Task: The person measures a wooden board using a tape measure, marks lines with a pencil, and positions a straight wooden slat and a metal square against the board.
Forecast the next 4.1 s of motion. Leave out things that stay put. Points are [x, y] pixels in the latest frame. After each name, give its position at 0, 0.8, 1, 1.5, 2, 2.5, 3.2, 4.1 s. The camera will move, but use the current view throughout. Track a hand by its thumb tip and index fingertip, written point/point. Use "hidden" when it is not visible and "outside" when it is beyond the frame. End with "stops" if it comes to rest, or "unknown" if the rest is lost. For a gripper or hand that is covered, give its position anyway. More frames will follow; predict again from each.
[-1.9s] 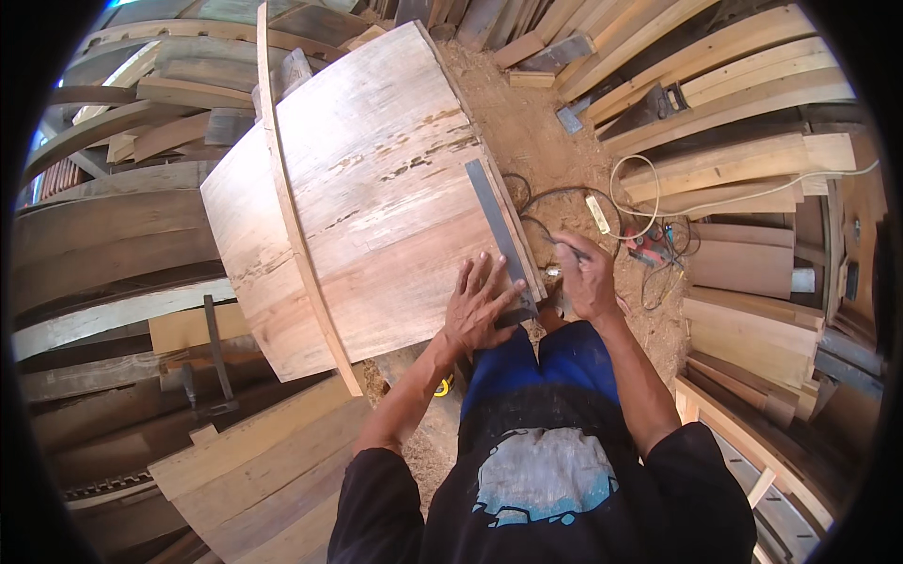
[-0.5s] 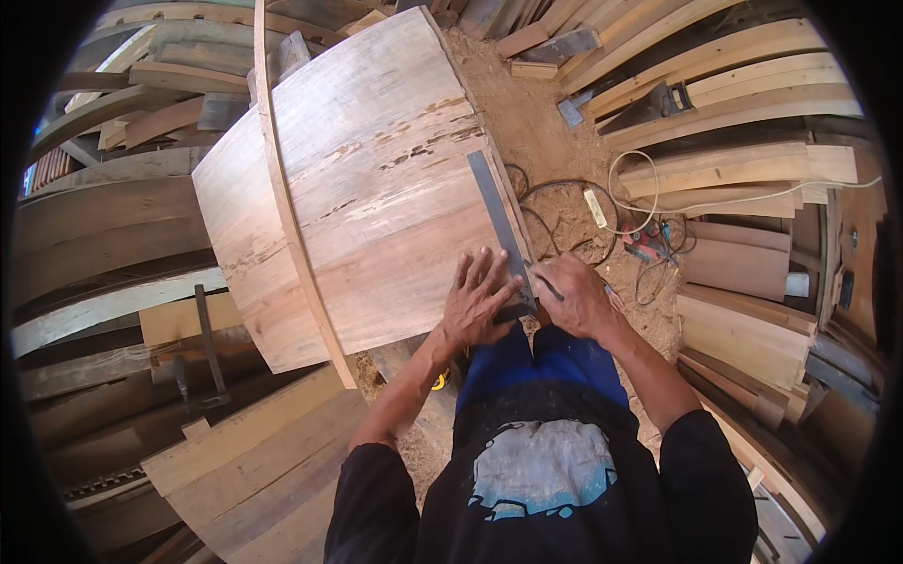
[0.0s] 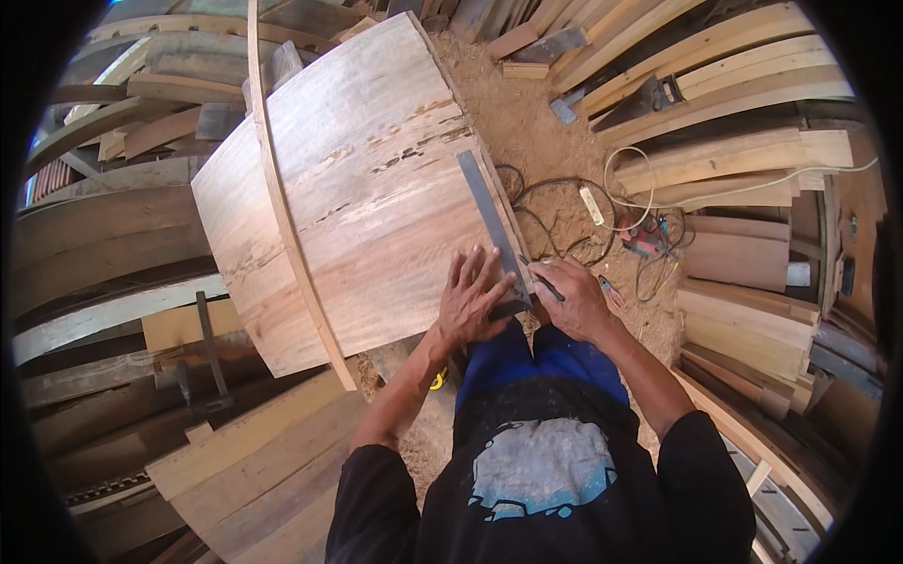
metal try square: [492, 228] [488, 225] [491, 226] [403, 303] [428, 453] [426, 451] [426, 451] hidden
black pencil: [547, 285] [527, 242] [554, 315] [557, 281] [509, 286] [467, 291] [514, 327] [529, 308]
long thin wooden slat: [278, 200] [278, 200] [278, 200] [278, 200] [278, 200] [257, 197] [362, 142] [455, 141]
left hand: [502, 323]/[515, 276] [505, 322]/[517, 276] [507, 321]/[518, 275] [452, 376]/[444, 358] [476, 442]/[467, 444] [342, 338]/[325, 343] [451, 262]/[433, 266] [438, 110]/[401, 88]
right hand: [539, 286]/[535, 269] [519, 242]/[513, 226] [545, 311]/[543, 299] [545, 283]/[548, 281] [444, 381]/[439, 365] [475, 305]/[479, 291] [499, 338]/[506, 334] [520, 306]/[521, 308]

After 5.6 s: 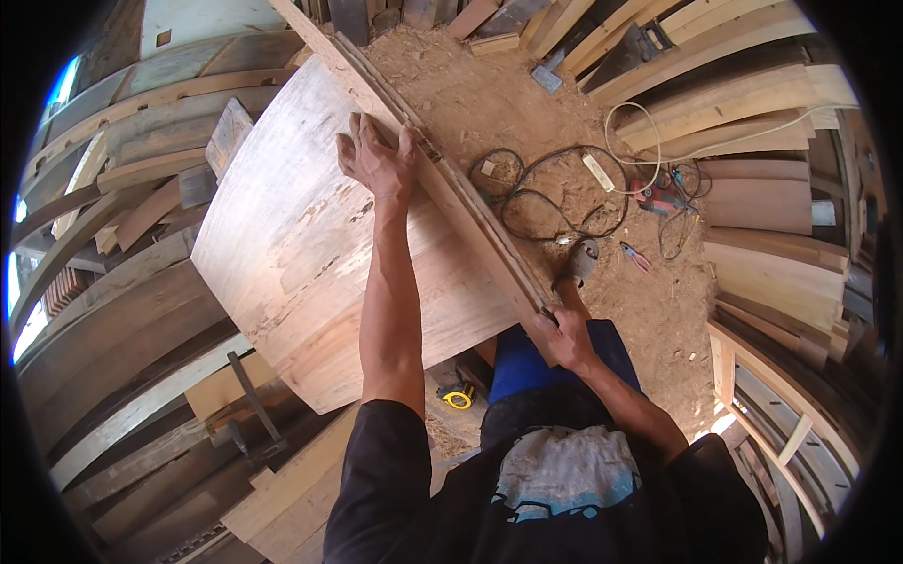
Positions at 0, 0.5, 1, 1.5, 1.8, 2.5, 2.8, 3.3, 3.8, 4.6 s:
black pencil: [549, 316] [549, 317] [550, 314] [550, 316] [550, 315] [551, 314] [551, 316] [571, 290] [414, 55] [380, 72]
long thin wooden slat: [425, 169] [430, 169] [428, 171] [426, 171] [426, 171] [430, 172] [427, 172] [416, 159] [402, 120] [403, 123]
right hand: [537, 318]/[541, 316] [537, 318]/[541, 317] [538, 317]/[544, 314] [538, 317]/[543, 313] [539, 317]/[543, 314] [538, 316]/[542, 311] [539, 317]/[542, 311] [556, 291]/[560, 291] [397, 59]/[399, 55] [370, 76]/[374, 73]

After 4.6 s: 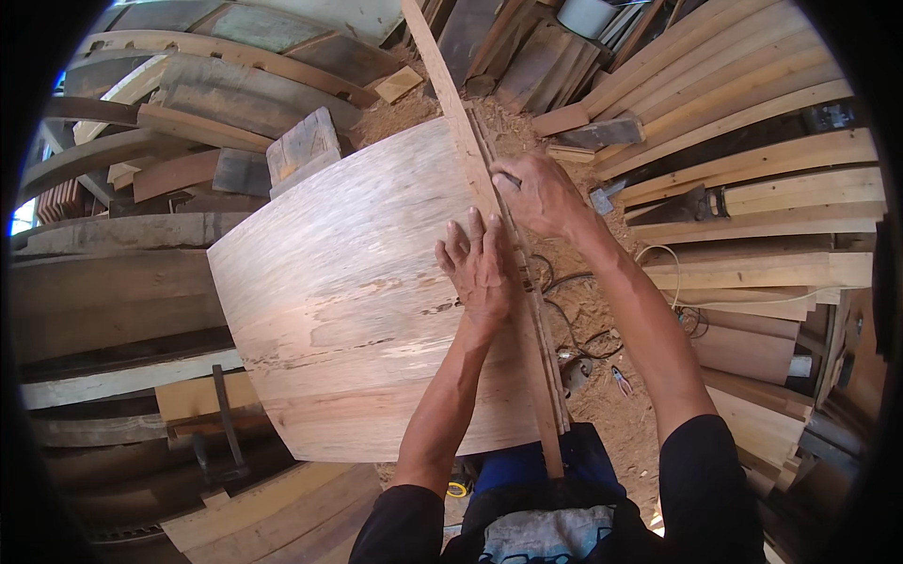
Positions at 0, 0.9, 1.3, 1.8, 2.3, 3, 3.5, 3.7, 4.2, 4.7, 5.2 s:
black pencil: [509, 178] [563, 367] [583, 357] [536, 426] hidden hidden hidden hidden hidden [353, 177] hidden
long thin wooden slat: [494, 226] [498, 252] [499, 248] [416, 262] [310, 287] [273, 313] [425, 275] [437, 250] [260, 302] [333, 262] [324, 277]
yellow and black tape measure: [457, 486] [457, 486] [457, 486] [457, 486] [447, 482] [477, 491] [477, 347] [481, 346] [595, 264] [310, 208] [449, 143]
left hand: [499, 249]/[495, 218] [492, 246]/[490, 214] [502, 247]/[490, 214] [425, 265]/[402, 235] [305, 282]/[283, 258] [294, 308]/[294, 305] [470, 335]/[453, 323] [468, 342]/[440, 334] [314, 325]/[308, 329] [391, 377]/[365, 347] [394, 383]/[372, 348]
right hand: [501, 179]/[501, 173] [554, 365]/[551, 350] [567, 356]/[573, 350] [532, 434]/[534, 426] [469, 491]/[451, 474] [495, 518]/[479, 480] [454, 380]/[486, 318] [467, 380]/[491, 323] [584, 291]/[574, 264] [310, 225]/[309, 204] [447, 160]/[431, 135]

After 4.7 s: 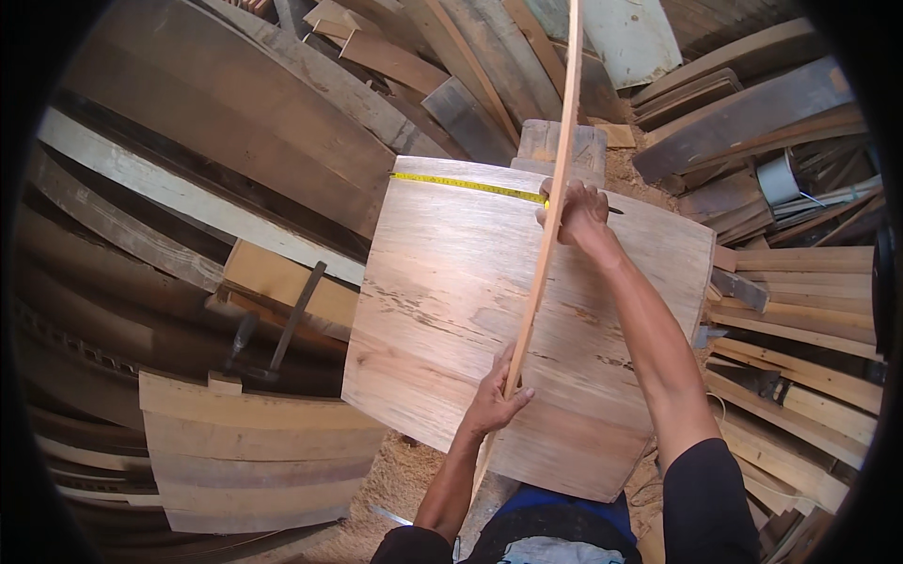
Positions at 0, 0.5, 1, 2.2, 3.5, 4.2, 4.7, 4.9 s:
long thin wooden slat: [545, 261] [523, 266] [525, 258] [591, 363] [546, 407] [548, 385] [562, 357] [585, 351]
yellow and black tape measure: [553, 202] [688, 241] [732, 256] [627, 467] [637, 498] [548, 513] [529, 512] [521, 511]
left hand: [532, 388]/[519, 347] [530, 394]/[522, 352] [524, 394]/[517, 351] [539, 482]/[542, 452] [530, 479]/[533, 453] [542, 453]/[528, 449] [565, 391]/[553, 381] [589, 376]/[578, 371]
right hand: [551, 217]/[554, 198] [682, 254]/[680, 226] [725, 268]/[728, 240] [622, 471]/[625, 455] [629, 504]/[633, 485] [543, 520]/[546, 500] [482, 497]/[492, 471] [494, 500]/[506, 474]

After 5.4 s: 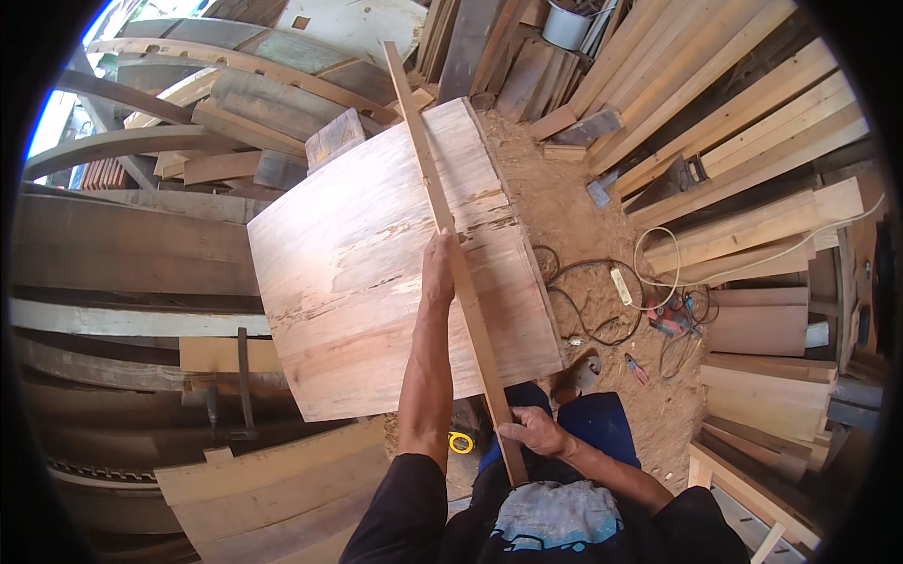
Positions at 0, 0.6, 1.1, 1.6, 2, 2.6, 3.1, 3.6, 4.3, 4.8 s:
long thin wooden slat: [450, 243] [462, 228] [474, 217] [441, 231] [355, 285] [364, 273] [378, 270] [337, 283] stops
yellow and black tape measure: [460, 441] [460, 441] [460, 441] [460, 441] [460, 441] [476, 425] [490, 409] [564, 298] [561, 310] [558, 266]
left hand: [447, 230]/[452, 217] [475, 203]/[447, 177] [480, 191]/[454, 164] [454, 206]/[429, 181] [366, 267]/[345, 248] [383, 293]/[356, 277] [384, 296]/[355, 279] [349, 368]/[321, 364] unknown
right hand: [500, 429]/[490, 430] [536, 398]/[550, 392] [537, 386]/[535, 386] [529, 391]/[528, 388] [495, 423]/[504, 408] [457, 451]/[450, 443] [500, 411]/[477, 404] [553, 301]/[554, 296] [543, 320]/[553, 309] [554, 282]/[552, 255]

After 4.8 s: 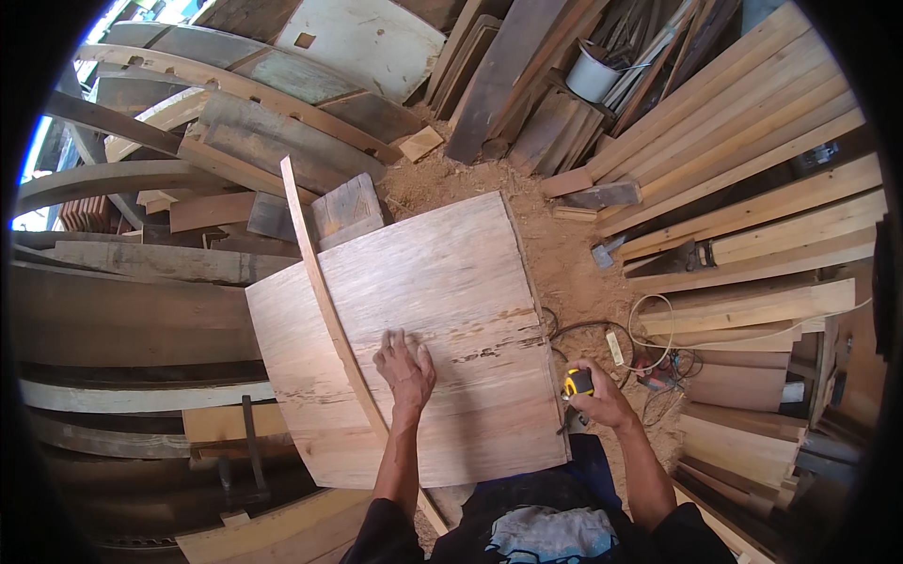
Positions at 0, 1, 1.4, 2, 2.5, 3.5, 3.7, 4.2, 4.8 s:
black pencil: hidden hidden hidden hidden [584, 228] [556, 214] [536, 240] [503, 237] [519, 234]
yellow and black tape measure: [577, 382] [516, 320] [519, 245] [526, 203] [523, 204] [534, 210] stops
left hand: [422, 349]/[399, 329] [501, 321]/[485, 315] [435, 256]/[434, 250] [411, 233]/[408, 229] stops
right hand: [573, 400]/[572, 369] [501, 342]/[501, 304] [509, 261]/[522, 226] [518, 221]/[533, 185] [516, 224]/[531, 187] [551, 226]/[553, 188] [534, 248]/[531, 223] [485, 247]/[482, 256] [499, 241]/[500, 244]

